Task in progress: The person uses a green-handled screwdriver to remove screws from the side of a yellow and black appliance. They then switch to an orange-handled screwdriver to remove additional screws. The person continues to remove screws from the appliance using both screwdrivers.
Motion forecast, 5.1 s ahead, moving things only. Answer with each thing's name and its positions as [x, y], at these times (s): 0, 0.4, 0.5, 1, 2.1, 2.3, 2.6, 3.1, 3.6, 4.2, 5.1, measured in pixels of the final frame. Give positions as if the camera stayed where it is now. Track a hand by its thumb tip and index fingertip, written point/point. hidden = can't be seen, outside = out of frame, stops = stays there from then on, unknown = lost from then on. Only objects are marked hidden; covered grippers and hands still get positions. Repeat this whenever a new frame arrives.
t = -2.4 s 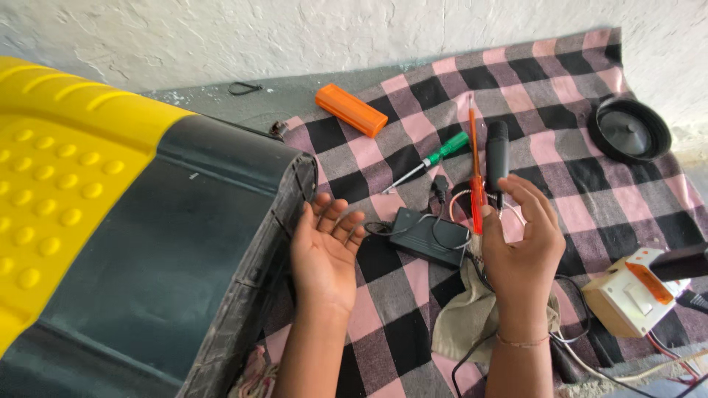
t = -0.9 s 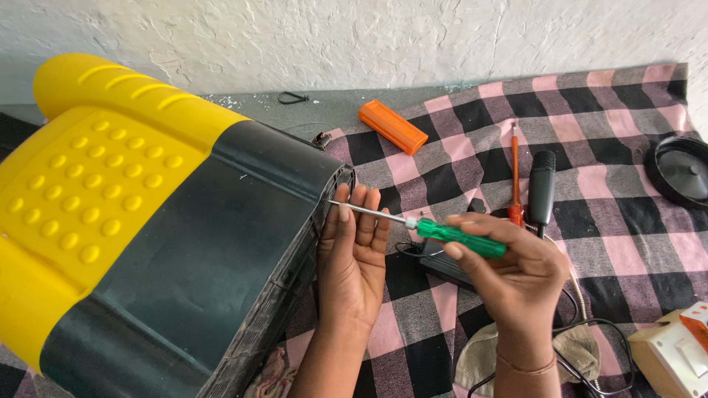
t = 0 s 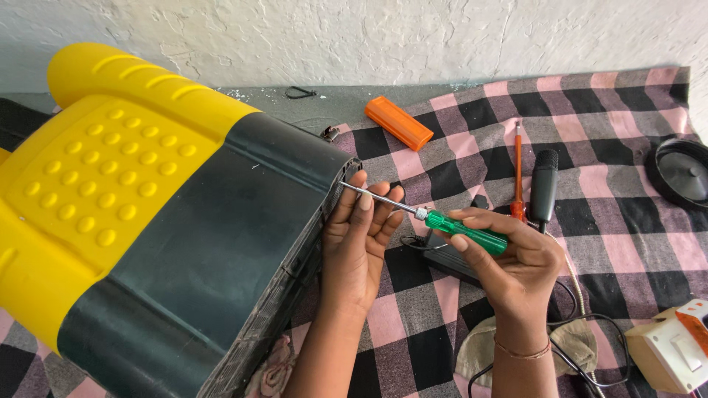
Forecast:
green-handled screwdriver: [437, 220] [435, 219] [435, 219] [434, 221] [431, 225] [426, 237] [426, 226] [434, 222] stops
left hand: [367, 200]/[367, 176] [366, 199]/[366, 174] [366, 199]/[367, 175] [361, 198]/[367, 179] [360, 198]/[369, 183] [364, 201]/[367, 180] [365, 197]/[366, 181] [379, 201]/[387, 193] [381, 201]/[382, 190] [389, 203]/[398, 199] [392, 203]/[401, 197]
right hand: [458, 234]/[465, 219] [453, 235]/[461, 221] [453, 236]/[460, 220] [455, 232]/[456, 216] [439, 244]/[479, 273] [448, 243]/[470, 277] [434, 244]/[434, 220] [435, 239]/[442, 237] [452, 228]/[444, 234] [439, 248]/[459, 215] [449, 234]/[460, 214]

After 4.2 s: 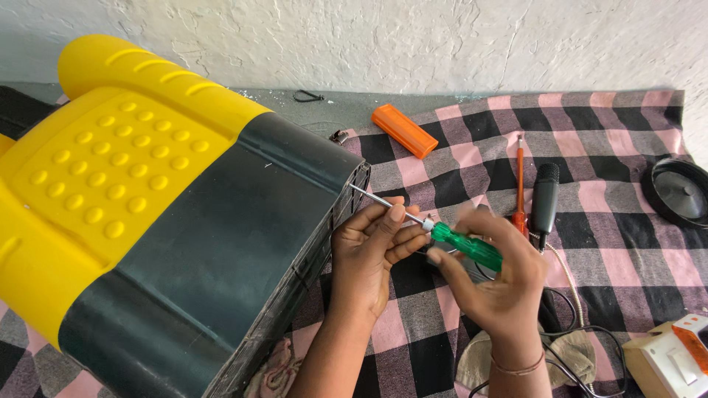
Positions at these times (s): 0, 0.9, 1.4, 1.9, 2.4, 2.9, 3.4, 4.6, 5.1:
left hand: [397, 209]/[405, 205] [400, 209]/[408, 204] [398, 209]/[405, 197] [395, 208]/[403, 198] [393, 208]/[396, 198] [395, 208]/[399, 199] [399, 207]/[405, 204] [386, 205]/[370, 173] [368, 215]/[356, 173]
right hand: [445, 255]/[467, 224] [456, 243]/[467, 223] [459, 240]/[466, 231] [454, 232]/[469, 218] [462, 232]/[452, 227] [454, 243]/[464, 240] [497, 220]/[469, 240] [460, 243]/[473, 226] [451, 246]/[472, 231]

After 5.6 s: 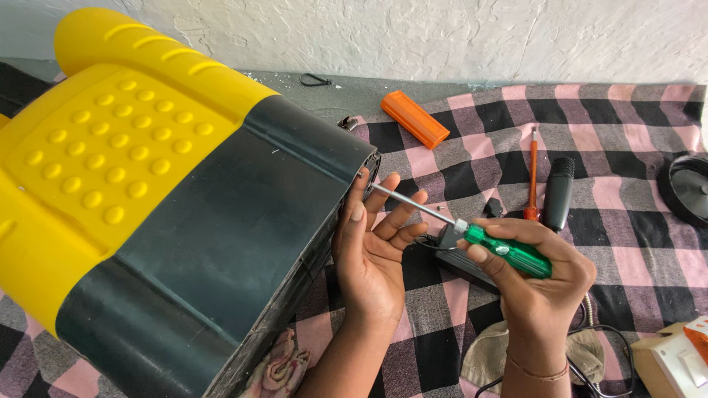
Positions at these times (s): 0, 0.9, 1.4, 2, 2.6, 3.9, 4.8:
green-handled screwdriver: [472, 233] [459, 229] [461, 228] [453, 235] [452, 236] [505, 211] [552, 204]
left hand: [354, 208]/[366, 168] [347, 211]/[366, 169] [347, 209]/[366, 170] [349, 211]/[363, 170] [357, 226]/[355, 172] [467, 237]/[476, 232] [397, 268]/[377, 253]
right hand: [472, 245]/[486, 229] [464, 243]/[472, 227] [488, 234]/[491, 214] [477, 233]/[483, 204] [460, 248]/[491, 218] [501, 222]/[523, 206] [571, 213]/[559, 205]

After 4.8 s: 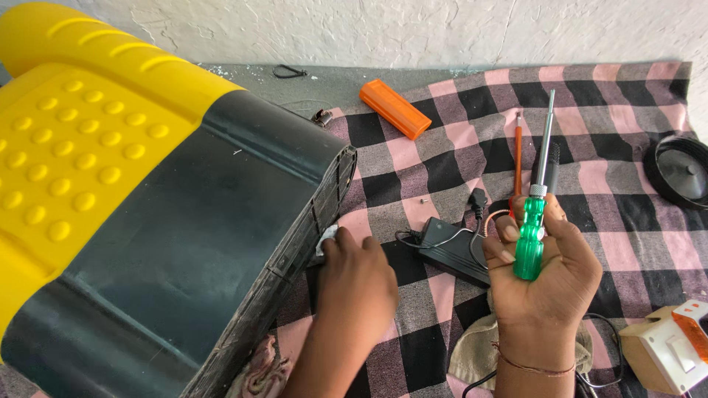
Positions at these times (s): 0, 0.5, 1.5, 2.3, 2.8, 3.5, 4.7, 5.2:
green-handled screwdriver: [535, 201] [535, 203] [534, 201] [455, 224] [421, 229] [424, 221] [420, 224] [420, 230]
black power adapter with cord: [456, 249] [456, 249] [456, 249] [456, 249] [456, 249] [456, 249] [449, 248] [519, 175]
left hand: [380, 269]/[360, 255] [411, 305]/[388, 247] [396, 253]/[401, 169] [385, 215]/[383, 186] [383, 206]/[387, 191] [380, 200]/[386, 181] [373, 196]/[385, 185] [375, 197]/[388, 190]
right hand: [555, 209]/[543, 201] [551, 212]/[539, 198] [551, 205]/[537, 198] [458, 240]/[466, 220] [424, 242]/[427, 221] [434, 236]/[421, 212] [453, 280]/[437, 206] [519, 205]/[533, 148]

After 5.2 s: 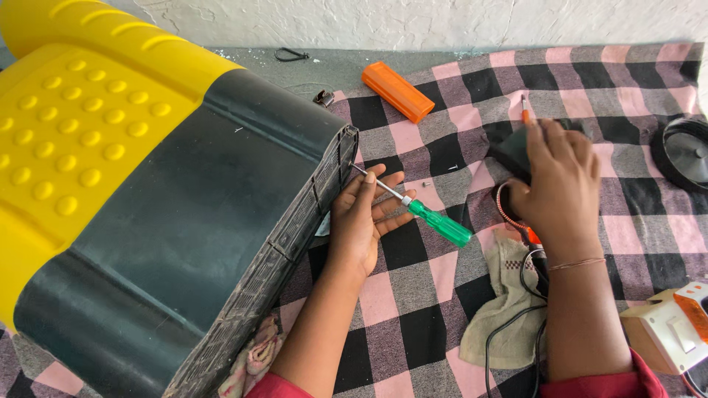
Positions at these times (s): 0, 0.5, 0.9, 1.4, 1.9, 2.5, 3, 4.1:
green-handled screwdriver: [416, 207] [417, 204] [421, 197] [415, 200] [417, 191] [406, 195] stops
left hand: [371, 174]/[385, 168] [370, 174]/[379, 169] [370, 173]/[381, 167] [373, 171]/[381, 177] [369, 163]/[379, 165] [358, 160]/[370, 160] [363, 161]/[378, 161] [361, 161]/[379, 166]
right hand: [516, 181]/[530, 121] [424, 219]/[430, 220] [429, 210]/[432, 201] [418, 218]/[424, 198] [427, 204]/[421, 196] [423, 197]/[409, 216] [415, 200]/[418, 170] [415, 200]/[413, 172]

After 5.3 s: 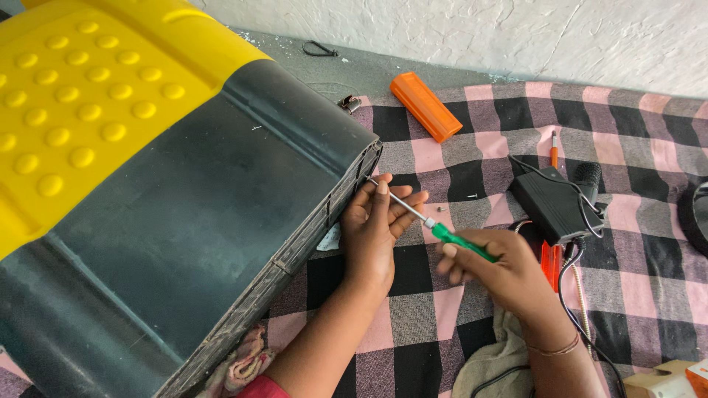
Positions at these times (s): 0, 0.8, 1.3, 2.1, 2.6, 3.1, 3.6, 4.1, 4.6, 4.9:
green-handled screwdriver: [439, 230] [438, 227] [441, 226] [440, 224] [441, 226] [441, 228] [443, 228] [439, 234] [514, 211] [520, 202]
left hand: [383, 184]/[394, 179] [382, 183]/[392, 181] [394, 185]/[406, 187] [389, 187]/[401, 182] [389, 186]/[402, 182] [387, 186]/[400, 180] [370, 184]/[386, 171] [363, 182]/[383, 176] [402, 195]/[418, 200] [427, 213]/[426, 187]
right hand: [449, 246]/[440, 246] [450, 236]/[442, 235] [455, 226]/[441, 238] [461, 221]/[449, 247] [443, 235]/[440, 225] [437, 241]/[445, 227] [437, 240]/[447, 227] [438, 242]/[444, 222] [527, 213]/[531, 201] [539, 206]/[545, 198]

